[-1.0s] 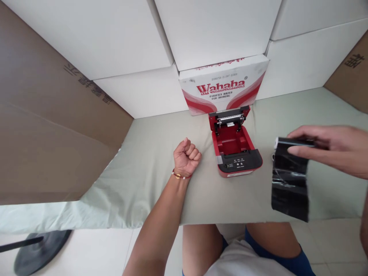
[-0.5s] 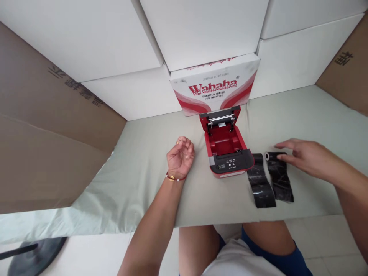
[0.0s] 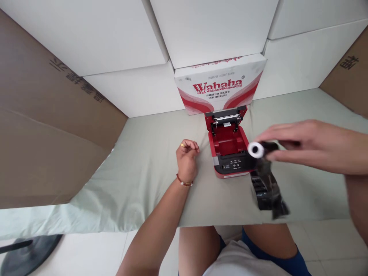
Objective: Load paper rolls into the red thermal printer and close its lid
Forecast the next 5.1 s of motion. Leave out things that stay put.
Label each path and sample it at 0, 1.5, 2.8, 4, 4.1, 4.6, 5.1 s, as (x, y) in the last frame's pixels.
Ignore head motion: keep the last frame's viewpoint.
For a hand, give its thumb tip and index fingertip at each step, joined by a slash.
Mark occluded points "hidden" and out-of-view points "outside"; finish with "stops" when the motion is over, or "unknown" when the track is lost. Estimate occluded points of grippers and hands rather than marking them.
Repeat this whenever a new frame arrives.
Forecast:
black paper roll with white core: (262, 192) (262, 192) (262, 192) (262, 192) (262, 192) (276, 188) (236, 154)
black paper roll with white core: (266, 161) (238, 160) (230, 148) (293, 171) (288, 173) (286, 189) (286, 189)
red and black thermal printer lid: (226, 119) (228, 137) (226, 119) stops
left hand: (198, 152)/(194, 149) (231, 178)/(237, 162) (218, 159)/(202, 129) (189, 135)/(183, 153) (190, 136)/(183, 153) (191, 137)/(183, 153) (204, 145)/(194, 156)
right hand: (252, 153)/(242, 145) (249, 153)/(239, 140) (247, 178)/(241, 173) (283, 151)/(287, 151) (281, 159)/(278, 156) (270, 172)/(261, 169) (233, 142)/(227, 136)

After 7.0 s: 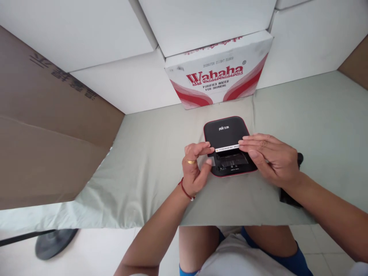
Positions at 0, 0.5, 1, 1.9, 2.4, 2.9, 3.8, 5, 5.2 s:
black paper roll with white core: (233, 161) (233, 161) (233, 161) (227, 149) (263, 162) (266, 186) stops
black paper roll with white core: (291, 192) (291, 192) (291, 192) (291, 192) (291, 192) (291, 192) hidden (224, 145) (226, 143)
red and black thermal printer lid: (226, 134) (222, 114) stops
left hand: (208, 160)/(207, 144) (214, 161)/(196, 125) (214, 160)/(200, 126) (196, 145)/(184, 150) (192, 135)/(182, 151) (189, 134)/(181, 152) (193, 138)/(188, 152) (234, 177)/(237, 169) (237, 178)/(247, 172)
right hand: (250, 151)/(236, 150) (250, 176)/(240, 170) (246, 165)/(242, 170) (229, 140)/(228, 139) (262, 144)/(259, 134) (277, 152)/(271, 147) unknown

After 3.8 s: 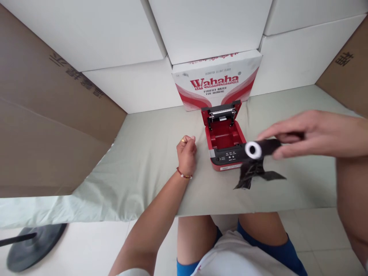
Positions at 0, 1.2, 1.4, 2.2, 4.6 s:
black paper roll with white core: hidden (223, 139) (224, 138) (228, 148) (225, 146)
red and black thermal printer lid: (221, 113) (221, 113) (220, 112) (226, 125) (223, 113)
left hand: (195, 134)/(190, 147) (231, 166)/(234, 158) (233, 167)/(242, 160) (234, 169)/(246, 159) (176, 132)/(190, 129)

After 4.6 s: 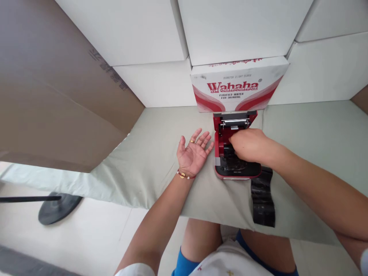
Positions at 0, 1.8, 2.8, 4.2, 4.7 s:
black paper roll with white core: (263, 195) (263, 195) hidden (238, 165) (237, 163)
black paper roll with white core: (232, 155) hidden hidden (288, 196) (288, 196)
red and black thermal printer lid: (235, 121) (235, 121) (235, 121) (234, 135) (235, 138)
left hand: (186, 133)/(200, 132) (202, 147)/(194, 141) (202, 151)/(199, 145) (231, 177)/(239, 171) (210, 161)/(215, 141)

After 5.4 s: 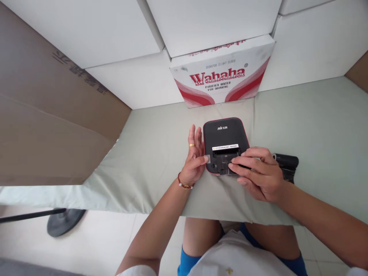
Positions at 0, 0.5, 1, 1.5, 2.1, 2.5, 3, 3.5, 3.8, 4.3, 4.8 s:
black paper roll with white core: (225, 162) (225, 162) (225, 148) (273, 156) (251, 190) stops
black paper roll with white core: (286, 168) (286, 168) (286, 168) (286, 168) (279, 181) (254, 164) (225, 146) (221, 146) (221, 145) (227, 157) (228, 152)
red and black thermal printer lid: (225, 134) (225, 134) (225, 134) (225, 134) (225, 134) (225, 134) (225, 134) (225, 134) (221, 114) (223, 131) (224, 132)
left hand: (211, 158)/(195, 126) (197, 143)/(196, 127) (172, 133)/(188, 128) (186, 134)/(181, 151) (189, 137)/(185, 149) (193, 142)/(189, 149) (205, 159)/(207, 150) (224, 177)/(232, 167) (227, 182)/(237, 172) (234, 184)/(249, 171) (201, 157)/(209, 143)
right hand: (238, 179)/(229, 168) (230, 141)/(228, 150) (227, 140)/(226, 138) (271, 138)/(274, 134) (282, 162)/(276, 157) unknown

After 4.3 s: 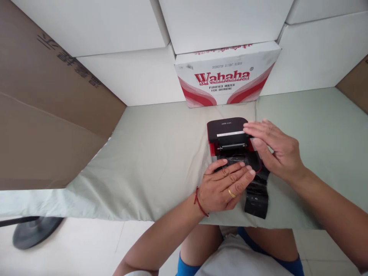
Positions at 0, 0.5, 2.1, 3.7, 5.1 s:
black paper roll with white core: (257, 195) (257, 195) (257, 195) (284, 169) (232, 164)
black paper roll with white core: (233, 159) (235, 154) (229, 153) (283, 191) (283, 191)
red and black thermal printer lid: (228, 132) (231, 133) (229, 115) (229, 115) (227, 130)
left hand: (241, 187)/(260, 174) (208, 158)/(216, 144) (208, 145)/(209, 130) (202, 139)/(204, 136) (226, 177)/(236, 174)
right hand: (253, 141)/(239, 132) (254, 152)/(240, 145) (233, 142)/(228, 141) (278, 164)/(260, 146) (249, 136)/(236, 130)

